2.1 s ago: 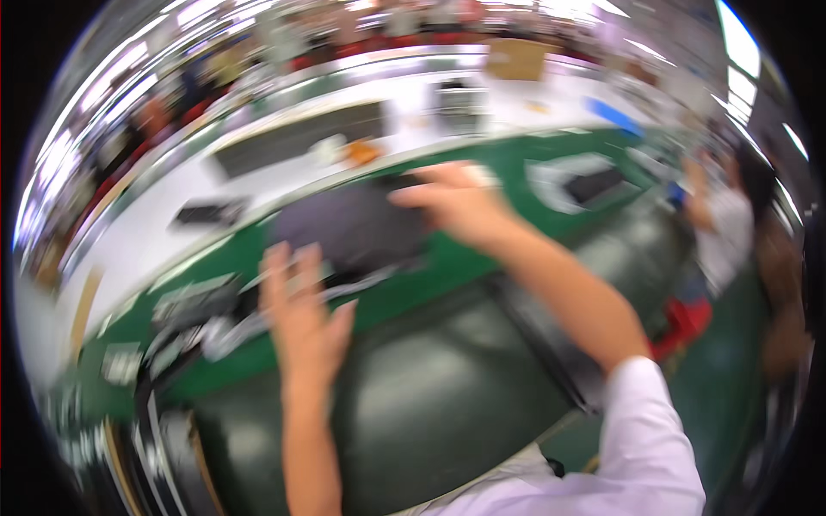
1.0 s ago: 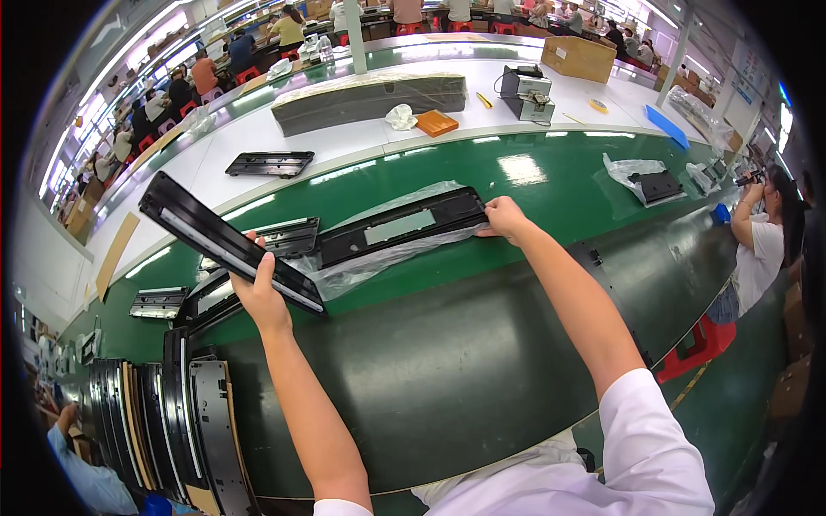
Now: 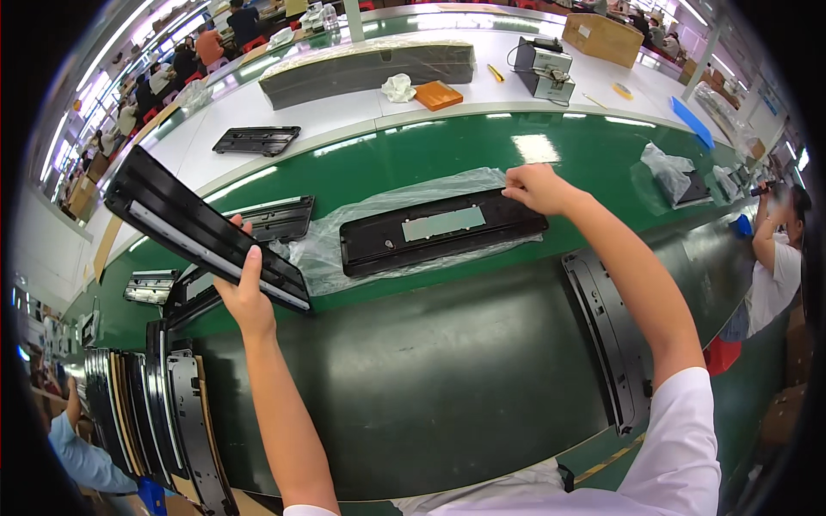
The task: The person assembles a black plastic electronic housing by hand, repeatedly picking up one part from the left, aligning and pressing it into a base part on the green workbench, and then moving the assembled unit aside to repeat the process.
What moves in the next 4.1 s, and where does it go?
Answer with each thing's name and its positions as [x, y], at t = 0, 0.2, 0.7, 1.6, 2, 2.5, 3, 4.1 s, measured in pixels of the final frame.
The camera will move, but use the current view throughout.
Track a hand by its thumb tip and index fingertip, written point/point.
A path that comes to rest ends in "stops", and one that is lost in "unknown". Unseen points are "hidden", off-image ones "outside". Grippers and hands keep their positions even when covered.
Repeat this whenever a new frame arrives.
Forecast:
black plastic housing cover: [213, 235] [189, 245] [183, 170] [414, 167] [421, 171] [427, 183] [431, 202] [430, 210]
left hand: [253, 249]/[226, 221] [257, 259]/[222, 221] [352, 218]/[311, 146] [429, 187]/[460, 128] [423, 195]/[455, 138] [434, 212]/[448, 159] [446, 233]/[451, 183] [407, 236]/[403, 193]
right hand: [508, 198]/[512, 196] [512, 195]/[509, 192] [555, 166]/[540, 164] [522, 161]/[520, 149] [509, 167]/[505, 150] [508, 187]/[513, 178] [519, 185]/[519, 176] [534, 188]/[531, 181]

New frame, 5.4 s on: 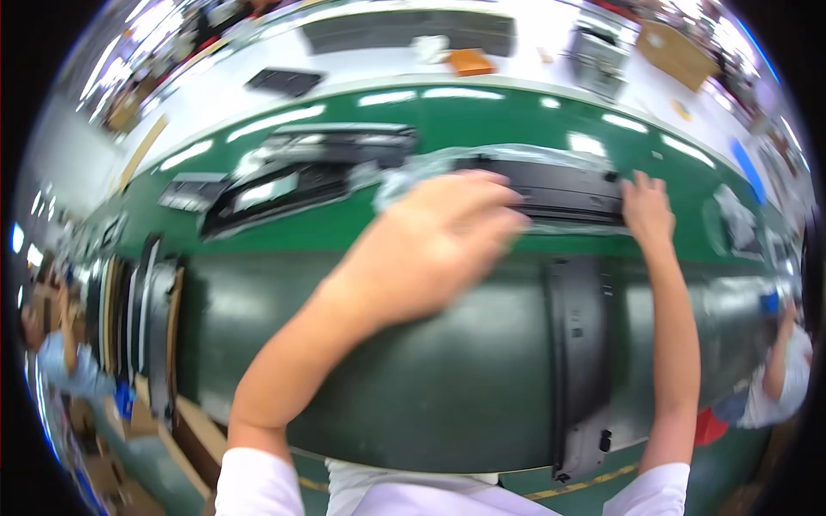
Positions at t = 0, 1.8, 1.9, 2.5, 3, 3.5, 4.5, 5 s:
black plastic housing cover: [549, 191] [565, 178] stops
black plastic housing cover: [338, 144] [532, 149] [571, 168] [650, 341] [622, 356] stops
black plastic housing cover: [581, 364] [581, 364] [581, 364] [581, 364] [548, 351] [571, 372] [560, 367] [560, 367]
left hand: [489, 246]/[516, 219] [104, 217]/[89, 195] [95, 228]/[84, 204] [158, 197]/[160, 170] [177, 185]/[180, 160] [175, 185]/[176, 161] [318, 302]/[328, 300] [320, 326]/[329, 324]
right hand: [630, 184]/[640, 176] [575, 243]/[633, 174] [593, 268]/[654, 211] [620, 397]/[671, 382] [510, 393]/[570, 357] [531, 399]/[590, 375] [391, 393]/[405, 366] [379, 393]/[386, 365]

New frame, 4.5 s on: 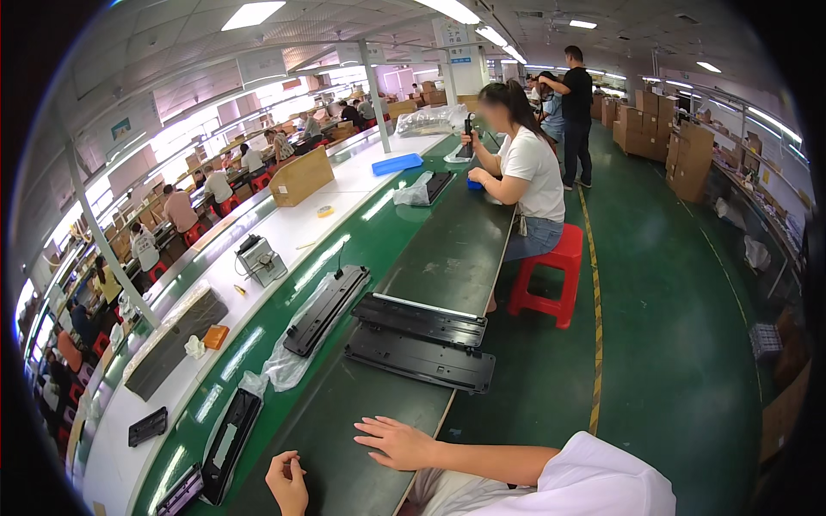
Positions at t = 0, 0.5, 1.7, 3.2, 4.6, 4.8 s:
black plastic housing cover: [179, 491] [179, 491] [157, 467] [149, 474] [154, 497] [152, 489]
black housing base with metal plate and cable: [230, 444] [230, 444] [238, 458] [258, 433] [243, 447] [251, 440]
left hand: [293, 461]/[296, 456] [308, 470]/[309, 465] [153, 482]/[147, 470] [183, 484]/[167, 468] [180, 497]/[165, 486] [181, 492]/[166, 481]
right hand: [373, 457]/[357, 439] [367, 462]/[349, 447] [261, 400]/[259, 392] [282, 373]/[283, 373] [262, 393]/[257, 386] [266, 400]/[265, 395]

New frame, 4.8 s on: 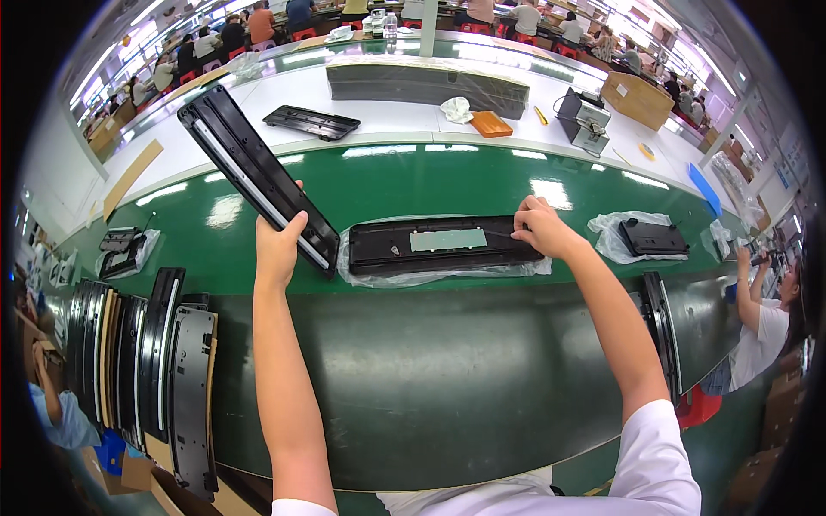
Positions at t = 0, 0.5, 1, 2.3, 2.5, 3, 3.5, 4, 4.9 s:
black plastic housing cover: [262, 181] [274, 174] [301, 161] [443, 178] [461, 194] [471, 192] [475, 216] [482, 239] [495, 224]
left hand: [302, 215]/[295, 187] [316, 215]/[312, 185] [336, 211]/[331, 181] [397, 219]/[419, 156] [416, 229]/[448, 169] [430, 222]/[454, 172] [449, 247]/[460, 202] [470, 268]/[476, 220] [439, 224]/[430, 214]
right hand: [514, 234]/[518, 229] [514, 226]/[520, 223] [527, 233]/[536, 216] [522, 179]/[515, 172] [517, 188]/[510, 183] [516, 214]/[511, 199] [521, 215]/[523, 210] [554, 218]/[546, 216] [561, 217]/[552, 219]

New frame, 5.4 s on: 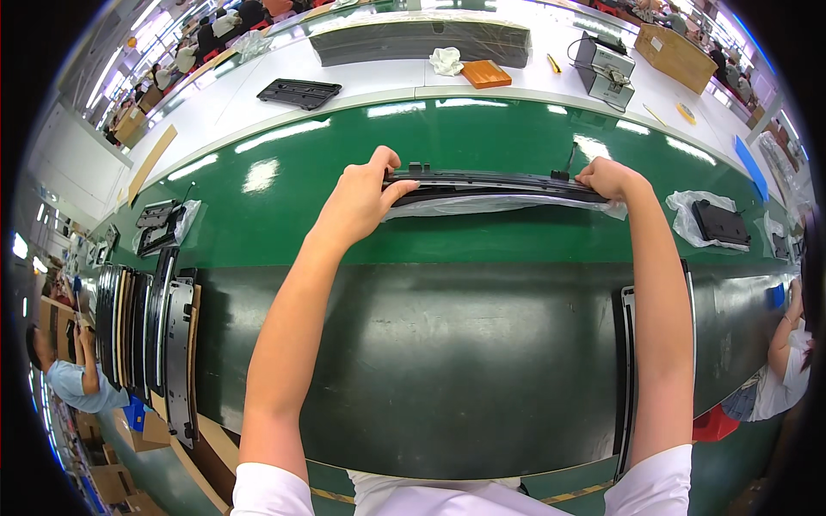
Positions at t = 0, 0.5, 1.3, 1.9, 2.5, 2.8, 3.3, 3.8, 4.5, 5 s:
black plastic housing cover: [490, 183] [501, 182] [518, 179] [530, 179] [541, 179] [545, 179] [552, 179] [559, 200] [581, 208] [570, 225]
left hand: [412, 184]/[394, 171] [424, 178]/[384, 176] [447, 187]/[421, 175] [460, 191]/[440, 169] [469, 197]/[451, 174] [479, 208]/[476, 185] [501, 215]/[503, 189] [458, 221]/[451, 202] [429, 248]/[428, 233] [430, 237]/[430, 236]
right hand: [584, 180]/[577, 183] [587, 181]/[585, 186] [602, 182]/[599, 185] [610, 184]/[608, 186] [616, 185]/[616, 189] [620, 185]/[620, 188] [630, 187]/[628, 187] [640, 191]/[635, 185] [551, 199]/[562, 176] [507, 182]/[503, 148]

